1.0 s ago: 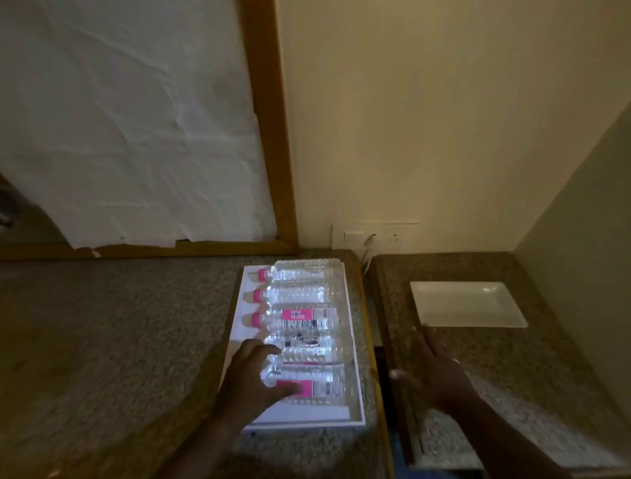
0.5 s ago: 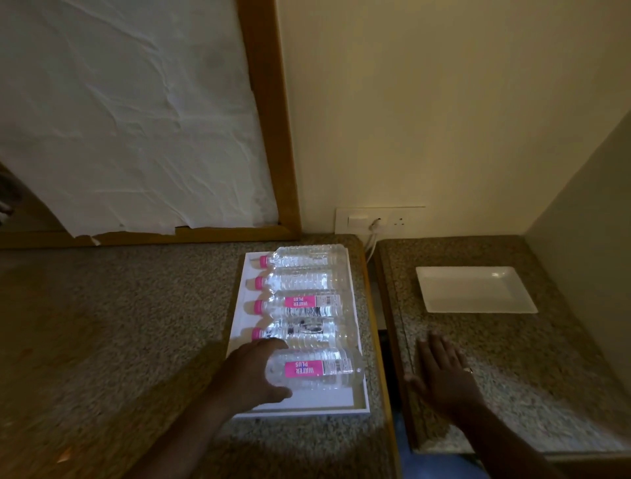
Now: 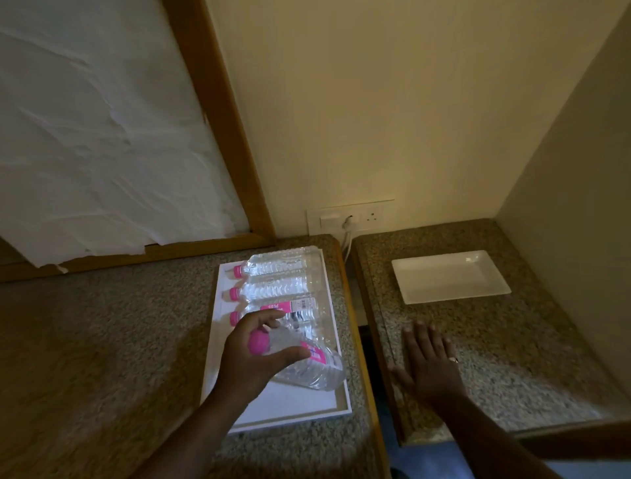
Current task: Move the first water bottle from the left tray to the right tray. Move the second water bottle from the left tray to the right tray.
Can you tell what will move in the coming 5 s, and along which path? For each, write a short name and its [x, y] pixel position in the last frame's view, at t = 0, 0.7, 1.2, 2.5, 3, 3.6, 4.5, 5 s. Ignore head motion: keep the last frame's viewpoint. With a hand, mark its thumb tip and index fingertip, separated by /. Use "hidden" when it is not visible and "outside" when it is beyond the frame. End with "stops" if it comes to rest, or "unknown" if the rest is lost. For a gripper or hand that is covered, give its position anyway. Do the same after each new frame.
clear water bottle with pink cap: [299, 359] [417, 281] [492, 252] [499, 250] stops
clear water bottle with pink cap: [299, 334] [299, 334] [299, 334] [299, 334] [284, 345] [288, 328] [300, 325] [405, 259]
left hand: [308, 353]/[284, 313] [438, 280]/[421, 255] [518, 252]/[499, 232] [354, 341]/[312, 280] [276, 373]/[262, 335] [296, 334]/[278, 297] [331, 325]/[301, 293] [438, 260]/[411, 231]
right hand: [390, 361]/[407, 332] [468, 346]/[492, 321] [475, 341]/[501, 319] [432, 349]/[448, 325] [408, 348]/[421, 320] [408, 348]/[421, 321] [405, 349]/[419, 320] [470, 348]/[494, 320]

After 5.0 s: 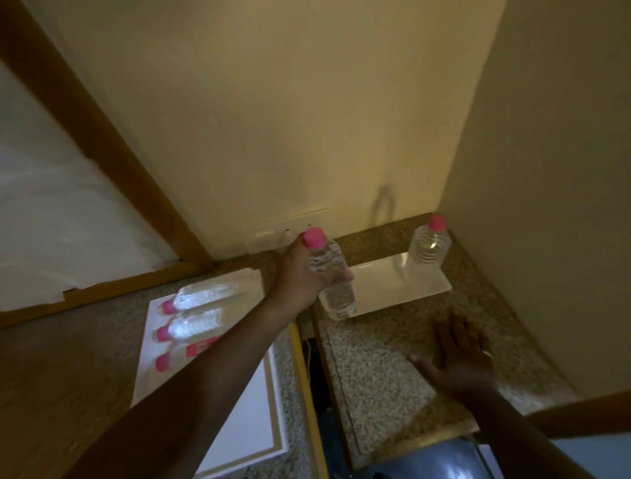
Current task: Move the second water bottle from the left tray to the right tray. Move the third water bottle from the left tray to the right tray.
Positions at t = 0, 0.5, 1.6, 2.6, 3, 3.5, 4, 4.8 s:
clear water bottle with pink cap: [329, 275] [391, 253] [395, 264] stops
clear water bottle with pink cap: [197, 351] [197, 351] [197, 351] [212, 387] [179, 375] [205, 339] [222, 334] [362, 264]
left hand: [355, 275]/[329, 245] [414, 260]/[394, 230] [375, 300]/[340, 240] [201, 425]/[194, 372] [193, 397]/[173, 342] [238, 337]/[211, 306] [249, 334]/[220, 299] [377, 274]/[358, 241]
right hand: [413, 354]/[438, 319] [418, 345]/[442, 310] [420, 344]/[442, 310] [348, 370]/[366, 333] [345, 372]/[363, 333] [346, 367]/[365, 333] [345, 369]/[365, 333] [401, 349]/[425, 319]

